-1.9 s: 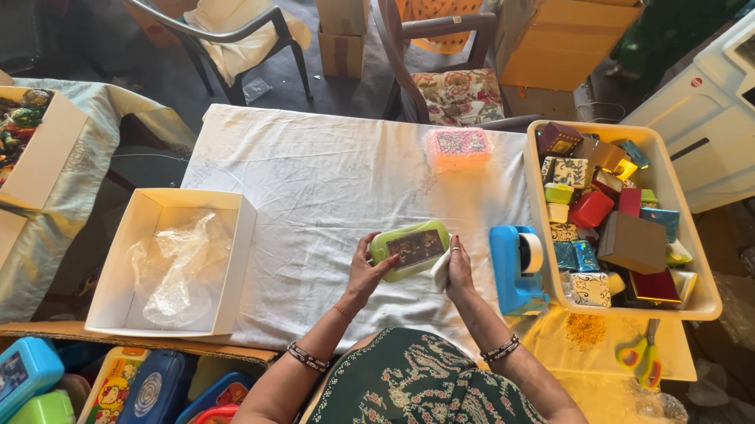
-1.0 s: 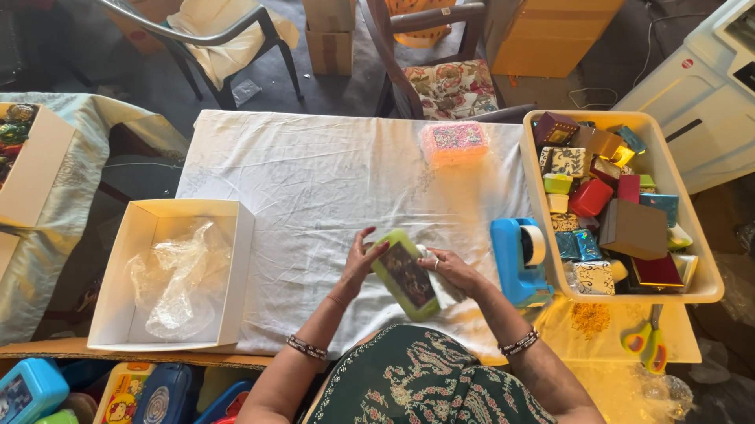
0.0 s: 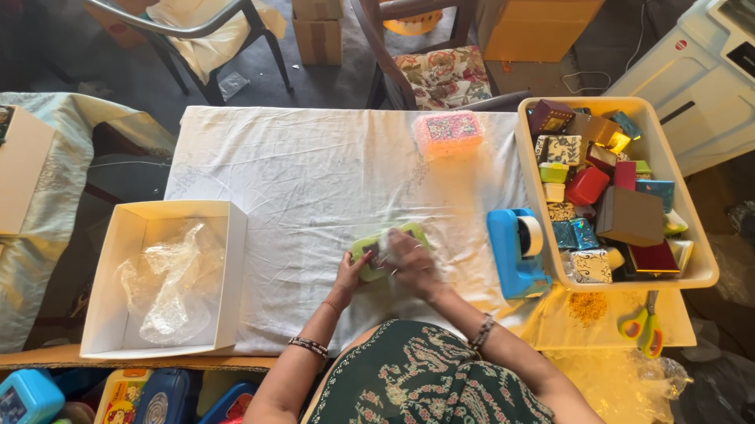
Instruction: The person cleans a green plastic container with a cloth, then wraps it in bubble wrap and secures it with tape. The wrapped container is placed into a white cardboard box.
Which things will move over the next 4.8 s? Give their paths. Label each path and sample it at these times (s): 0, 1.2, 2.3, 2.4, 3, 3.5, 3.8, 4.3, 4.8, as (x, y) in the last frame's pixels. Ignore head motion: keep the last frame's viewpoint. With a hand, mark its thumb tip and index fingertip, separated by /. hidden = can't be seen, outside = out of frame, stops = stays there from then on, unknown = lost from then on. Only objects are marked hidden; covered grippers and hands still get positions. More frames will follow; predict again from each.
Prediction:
white cleaning cloth: (395, 247) (461, 217) (465, 229) stops
left hand: (368, 253)/(363, 253) (369, 251)/(365, 247) (364, 248)/(362, 243) (365, 248)/(364, 244) (369, 249)/(366, 245) (365, 252)/(363, 249) (368, 251)/(366, 248) (365, 262)/(360, 261) (361, 244)/(340, 228)
right hand: (381, 263)/(386, 237) (458, 249)/(459, 227) (583, 295)/(586, 288) (579, 290)/(580, 285) (593, 290)/(593, 282) (590, 296)/(590, 292) (500, 288)/(495, 289) (463, 297)/(458, 297) (400, 271)/(392, 244)

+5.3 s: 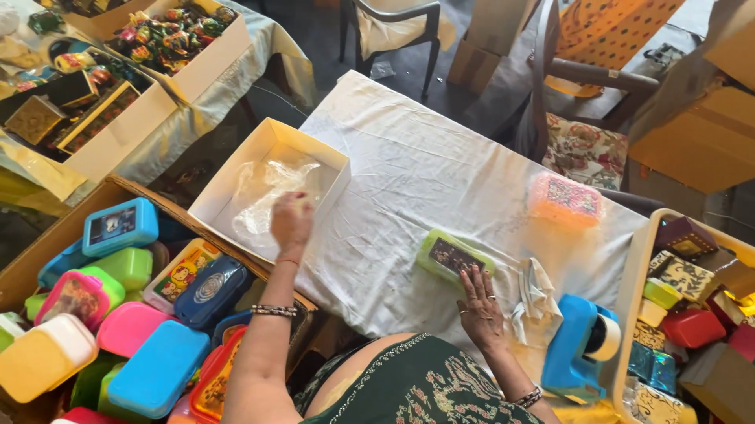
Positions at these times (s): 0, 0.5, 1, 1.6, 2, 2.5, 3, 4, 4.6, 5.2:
green plastic container: (455, 260) (453, 261) (455, 264) (464, 269) (473, 274) (490, 283) stops
bunch of clear plastic wrap: (267, 197) (275, 202) (312, 174) (456, 251) (460, 276) (464, 252) (296, 182) (276, 207) stops
clear bubble wrap sheet: hidden hidden hidden (501, 279) (506, 284) (538, 266) (624, 288) (551, 286) (523, 284) (483, 295)
left hand: (309, 206)/(304, 196) (268, 196)/(270, 193) (311, 189)/(320, 185) (448, 244)/(435, 208) (455, 264)/(450, 251) (452, 266)/(439, 251) (269, 150)/(253, 156) (334, 177)/(333, 178) (481, 249)/(487, 251) (489, 276)/(492, 278)
right hand: (460, 304)/(464, 272) (459, 304)/(463, 272) (443, 291)/(459, 267) (508, 276)/(496, 262) (526, 271)/(513, 261) (598, 264)/(570, 270) (696, 300)/(688, 290) (609, 285)/(597, 278) (579, 286)/(575, 283) (528, 284)/(530, 284)

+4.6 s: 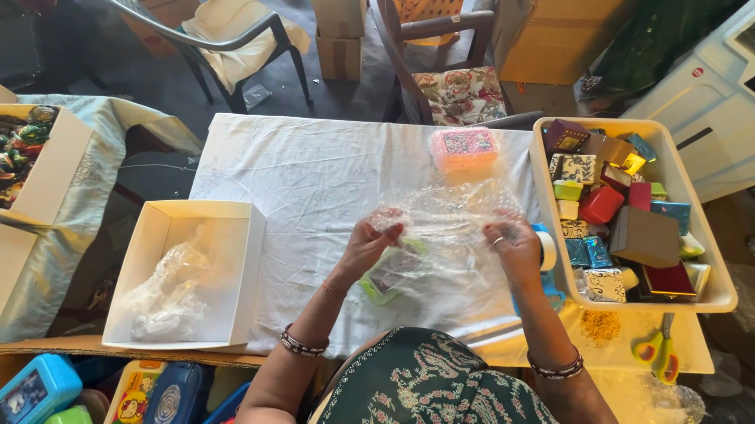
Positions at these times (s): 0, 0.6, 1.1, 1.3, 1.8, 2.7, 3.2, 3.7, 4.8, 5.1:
green plastic container: (393, 271) (393, 271) (393, 271) (393, 271) (393, 271) (393, 271) (389, 269) (462, 259) (471, 255) (471, 255)
clear bubble wrap sheet: (448, 241) (417, 269) (437, 266) (443, 259) (433, 258) (377, 224) (231, 233) (329, 224) (359, 242) (361, 252)
left hand: (398, 228)/(405, 226) (413, 251)/(418, 250) (399, 232)/(398, 235) (377, 223)/(376, 227) (338, 226)/(340, 222) (306, 220)/(321, 207) (231, 216)/(244, 200) (389, 257)/(386, 243) (349, 273)/(350, 267) (379, 295)/(374, 288)
right hand: (492, 221)/(490, 219) (450, 240)/(452, 239) (487, 220)/(486, 221) (515, 208)/(515, 210) (522, 197)/(522, 202) (461, 217)/(456, 217) (380, 313)/(360, 270) (441, 284)/(448, 243) (394, 294)/(389, 273) (390, 275)/(387, 263)

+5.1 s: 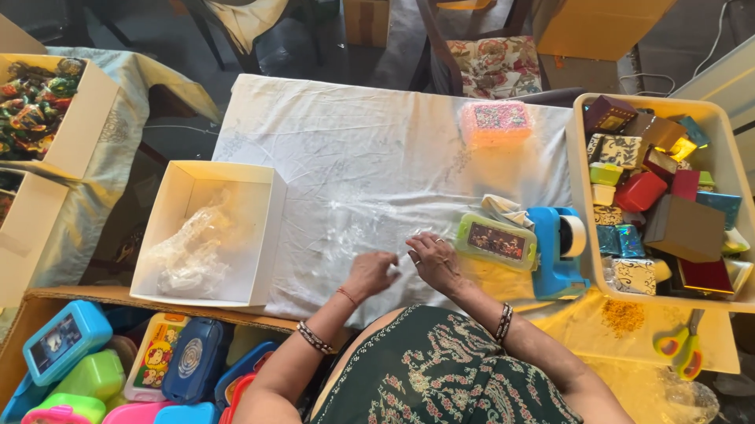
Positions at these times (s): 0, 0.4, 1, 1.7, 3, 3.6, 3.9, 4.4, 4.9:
green plastic container: (497, 241) (497, 241) (497, 241) (491, 235) (402, 233) (399, 232) stops
clear bubble wrap sheet: (383, 230) (389, 224) (390, 222) (393, 229) (397, 234) (395, 234) (395, 234) (399, 239) (405, 229)
left hand: (398, 274)/(394, 267) (405, 249)/(405, 220) (403, 257)/(400, 228) (414, 276)/(411, 237) (392, 232)/(403, 232) (389, 232)/(386, 230) (392, 247)/(371, 229) (352, 243)/(320, 232) (367, 223)/(368, 217)
right hand: (411, 254)/(409, 242) (413, 286)/(406, 251) (416, 285)/(407, 250) (480, 263)/(485, 220) (441, 225)/(419, 232) (423, 274)/(427, 263) (425, 275)/(427, 266) (457, 245)/(472, 241) (440, 251)/(439, 250)

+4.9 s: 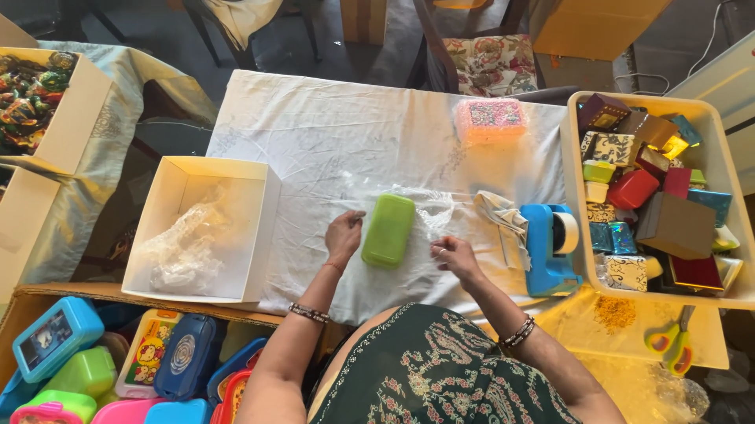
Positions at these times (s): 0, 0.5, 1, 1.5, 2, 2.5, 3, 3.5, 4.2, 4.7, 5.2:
green plastic container: (388, 231) (423, 250) (425, 245) (410, 251) (414, 249) (427, 245) (427, 245) (419, 248) (417, 246) stops
clear bubble wrap sheet: (399, 226) (421, 244) (425, 240) (410, 246) (415, 242) (424, 242) (428, 240) (421, 244) stops
left hand: (361, 219)/(363, 214) (420, 237)/(422, 233) (412, 264)/(419, 231) (391, 276)/(384, 270) (405, 243)/(405, 242) (418, 254)/(420, 250) (418, 251)/(419, 247) (413, 234)/(415, 230) (420, 231)/(422, 231) (422, 253)/(423, 244) (426, 261)/(429, 243)
right hand: (434, 248)/(432, 247) (427, 240)/(416, 246) (431, 254)/(428, 240) (427, 256)/(425, 239) (424, 255)/(424, 239) (449, 257)/(456, 233) (473, 230)/(476, 229) (432, 253)/(429, 252) (429, 254)/(437, 223) (433, 251)/(450, 227) (447, 231)/(447, 214)

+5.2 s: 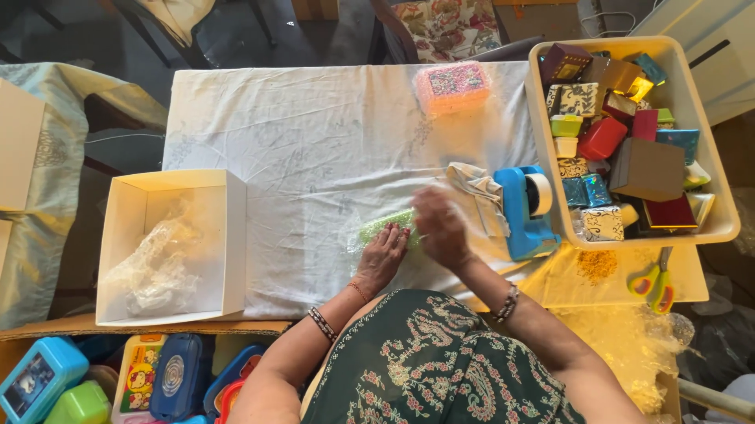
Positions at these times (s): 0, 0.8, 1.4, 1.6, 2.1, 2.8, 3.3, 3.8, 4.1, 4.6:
clear bubble wrap sheet: (392, 228) (398, 234) (381, 242) (386, 238) (394, 236) (394, 233) (394, 235) (393, 234) (397, 232) (402, 228)
left hand: (405, 248)/(405, 228) (379, 242)/(393, 213) (325, 261)/(327, 266) (355, 238)/(347, 212) (400, 265)/(397, 226) (400, 262)/(402, 230) (398, 262)/(394, 231) (380, 263)/(377, 241) (400, 260)/(395, 229) (398, 259)/(398, 232)
right hand: (418, 216)/(414, 200) (410, 232)/(412, 206) (408, 232)/(410, 205) (409, 233)/(411, 205) (408, 231)/(416, 203) (414, 220)/(418, 192) (396, 263)/(400, 213) (396, 263)/(400, 213) (396, 260)/(400, 213) (422, 255)/(426, 212)

